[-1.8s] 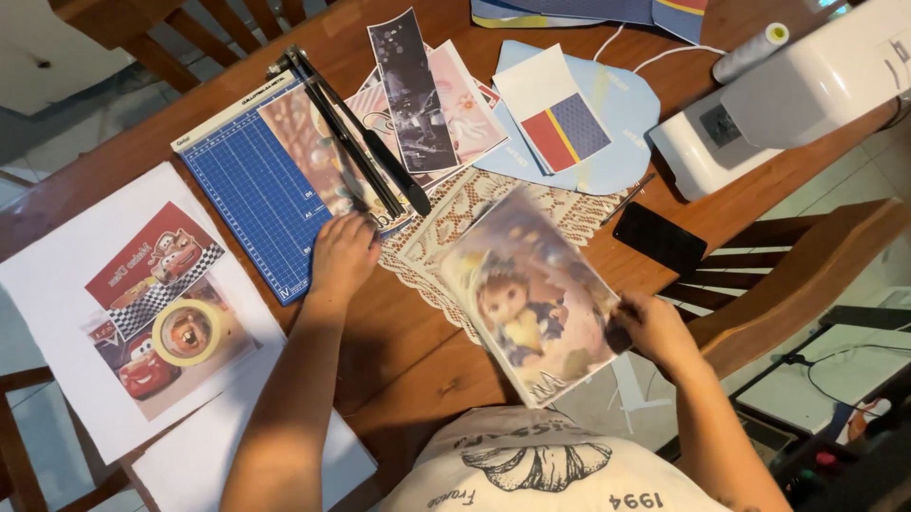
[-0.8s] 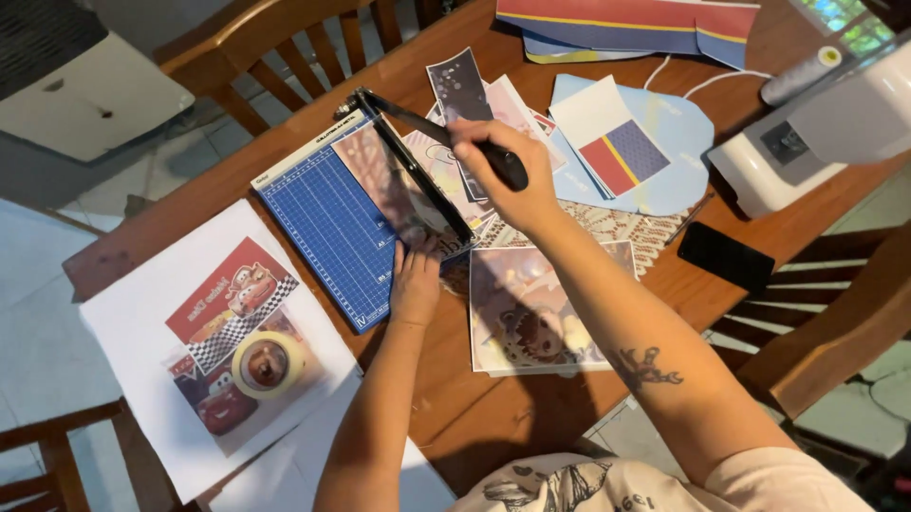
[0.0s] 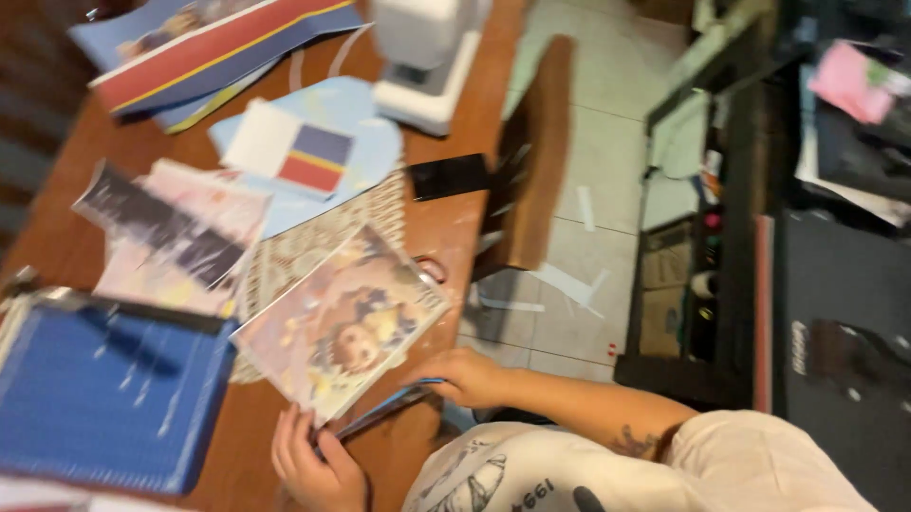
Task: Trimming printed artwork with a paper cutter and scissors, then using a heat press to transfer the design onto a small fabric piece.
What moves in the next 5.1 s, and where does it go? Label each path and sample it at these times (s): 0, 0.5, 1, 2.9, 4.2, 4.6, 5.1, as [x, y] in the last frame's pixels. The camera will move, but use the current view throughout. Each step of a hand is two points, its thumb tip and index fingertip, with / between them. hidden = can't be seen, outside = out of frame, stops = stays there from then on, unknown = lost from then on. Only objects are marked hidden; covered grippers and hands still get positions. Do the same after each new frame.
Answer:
pink-brown artwork strip: [382, 408] [399, 418] [409, 424] [337, 365] hidden hidden hidden
red-handled scissors: [430, 270] [430, 270] [438, 270] [429, 228] hidden hidden hidden
black heat press lid with handle: [847, 327] [847, 327] [847, 327] [847, 327] [847, 327] [853, 361] [830, 360]
right hand: [422, 385]/[402, 385] [469, 333]/[453, 302] [461, 297]/[438, 287] [683, 474]/[676, 463] [845, 347]/[874, 340] [785, 339]/[802, 327] [784, 338]/[792, 329]

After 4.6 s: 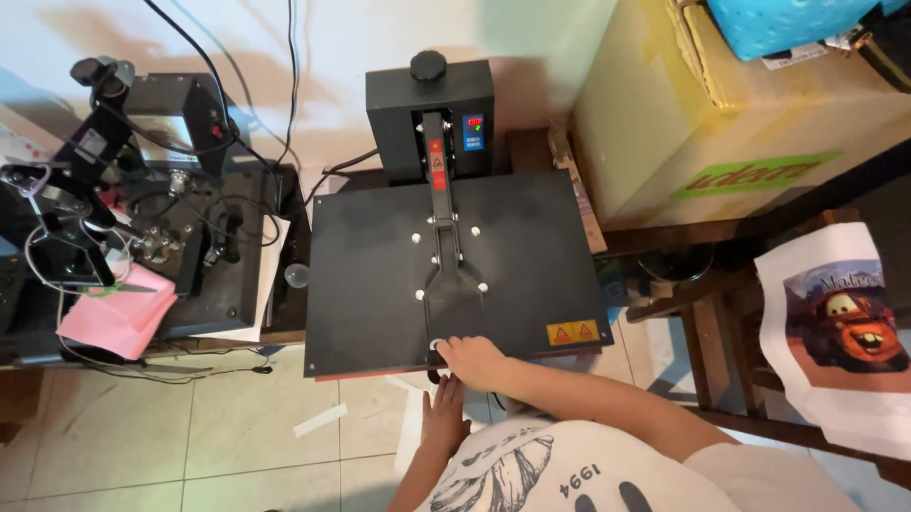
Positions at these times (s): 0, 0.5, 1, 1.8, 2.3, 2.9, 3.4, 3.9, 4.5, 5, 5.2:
black heat press lid with handle: [453, 270] [454, 276] [454, 276] [454, 272] [449, 237] [443, 183] stops
beige protective sheet: hidden hidden hidden hidden [445, 281] [445, 281] [453, 285] [454, 285] [460, 293] stops
left hand: [468, 421]/[461, 377] [476, 421]/[461, 381] [472, 420]/[460, 380] [466, 413]/[463, 377] [463, 410]/[463, 373] [429, 356]/[425, 357] [381, 299]/[348, 301] [366, 304]/[365, 300] [414, 324]/[403, 307] [467, 318]/[457, 297] [466, 318]/[456, 296]
right hand: [461, 363]/[443, 347] [461, 366]/[446, 352] [451, 366]/[449, 354] [443, 363]/[455, 364] unknown

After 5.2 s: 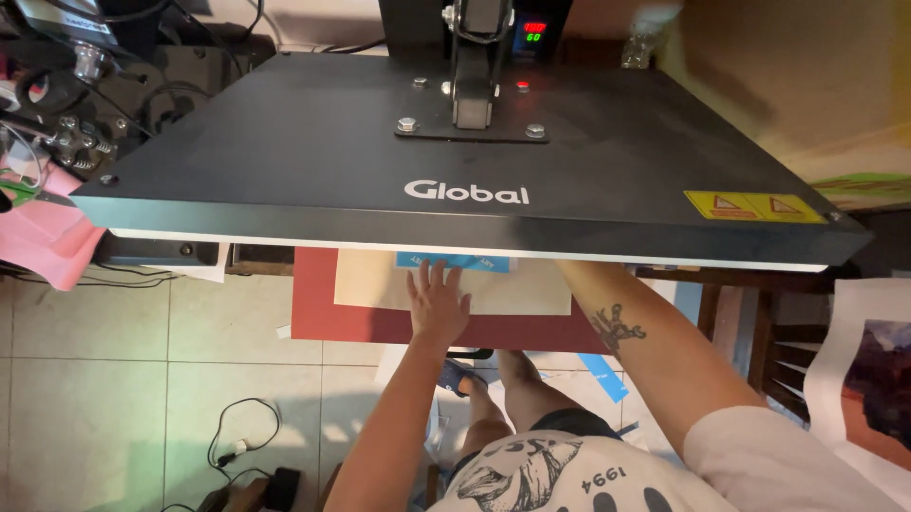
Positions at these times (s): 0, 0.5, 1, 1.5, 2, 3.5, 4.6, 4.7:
blue-backed transfer paper: [453, 262] [555, 344] [670, 379] [645, 363] hidden hidden hidden hidden
pink printed fabric piece: hidden [459, 257] [468, 252] [469, 257] [563, 323] outside hidden hidden
left hand: [467, 299]/[459, 270] [407, 301]/[404, 286] [429, 247]/[418, 236] [461, 250]/[446, 229] [559, 323]/[553, 248] [595, 487]/[582, 472] outside outside
right hand: [488, 255]/[501, 251] [598, 368]/[592, 354] [667, 391]/[669, 387] [658, 373]/[663, 369] [597, 346]/[582, 328] outside outside outside

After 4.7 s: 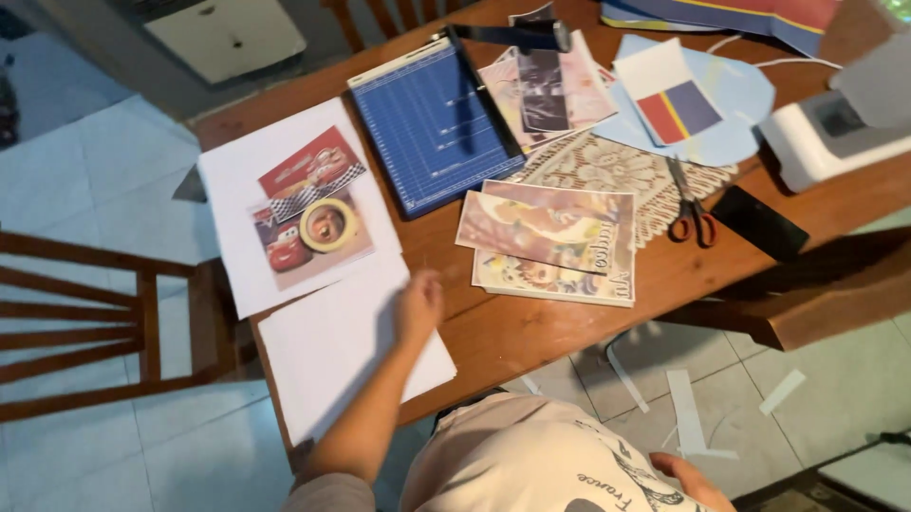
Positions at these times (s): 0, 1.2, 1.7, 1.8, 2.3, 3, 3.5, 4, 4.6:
small white fabric piece: hidden [344, 356] [342, 351] [343, 348] [342, 351] [318, 347] [498, 308] [802, 509] outside
left hand: [434, 286]/[439, 276] [334, 330]/[321, 328] [331, 332]/[326, 330] [323, 333]/[325, 331] [331, 327]/[323, 332] [293, 328]/[291, 329] [482, 330]/[484, 317] [717, 458]/[725, 441] outside
right hand: [636, 488]/[651, 453] [635, 478]/[641, 449] [641, 500]/[648, 464] [642, 501]/[650, 468] [641, 506]/[645, 475] [638, 509]/[646, 479] [659, 455]/[675, 418] outside outside

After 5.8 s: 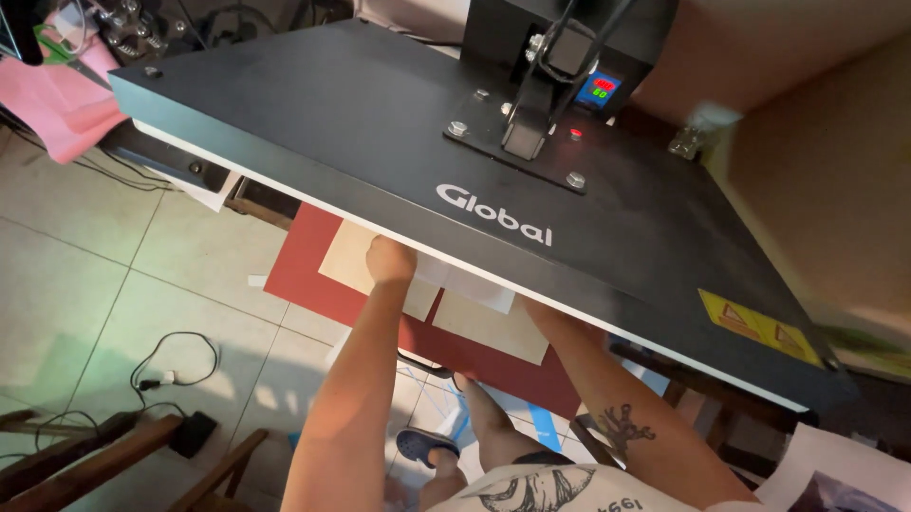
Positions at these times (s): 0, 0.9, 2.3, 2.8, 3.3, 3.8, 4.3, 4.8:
small white fabric piece: [464, 282] [459, 258] [459, 258] [459, 258] [459, 258] [459, 258] [459, 258] hidden
red Cars transfer paper with blue back: outside outside outside outside outside outside [422, 394] [450, 259]
left hand: [402, 247]/[397, 246] [337, 258]/[305, 244] outside outside outside outside [370, 413]/[365, 413] [398, 243]/[395, 237]
right hand: [513, 280]/[522, 279] [544, 326]/[566, 311] unknown

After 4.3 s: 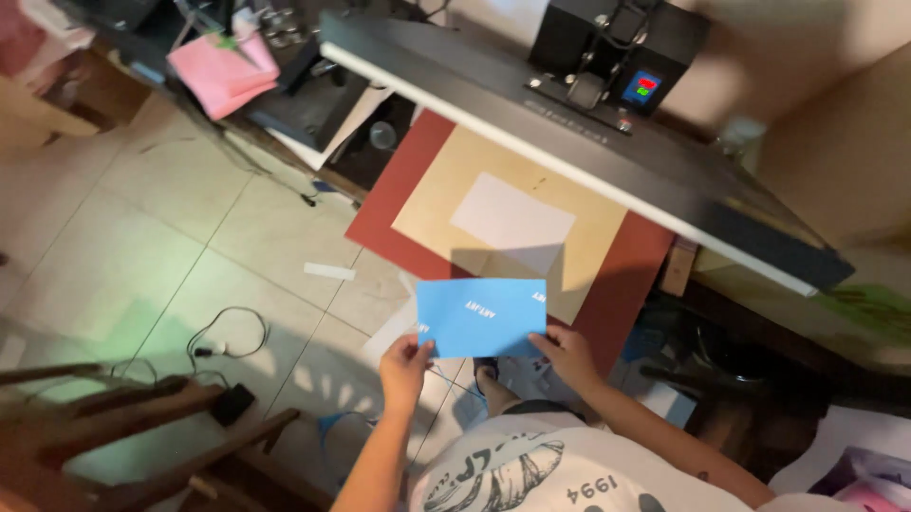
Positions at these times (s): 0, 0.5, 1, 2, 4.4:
black heat press lid with handle: [576, 128] [576, 128] [576, 128] [576, 128] [577, 171]
red Cars transfer paper with blue back: [481, 317] [509, 219] [506, 228] [506, 234] hidden
left hand: [429, 343]/[425, 343] [461, 214]/[458, 210] [461, 218]/[450, 218] [457, 222]/[439, 223] [657, 16]/outside
right hand: [527, 334]/[537, 343] [540, 251]/[545, 266] [545, 248]/[551, 268] [548, 242]/[556, 257] unknown

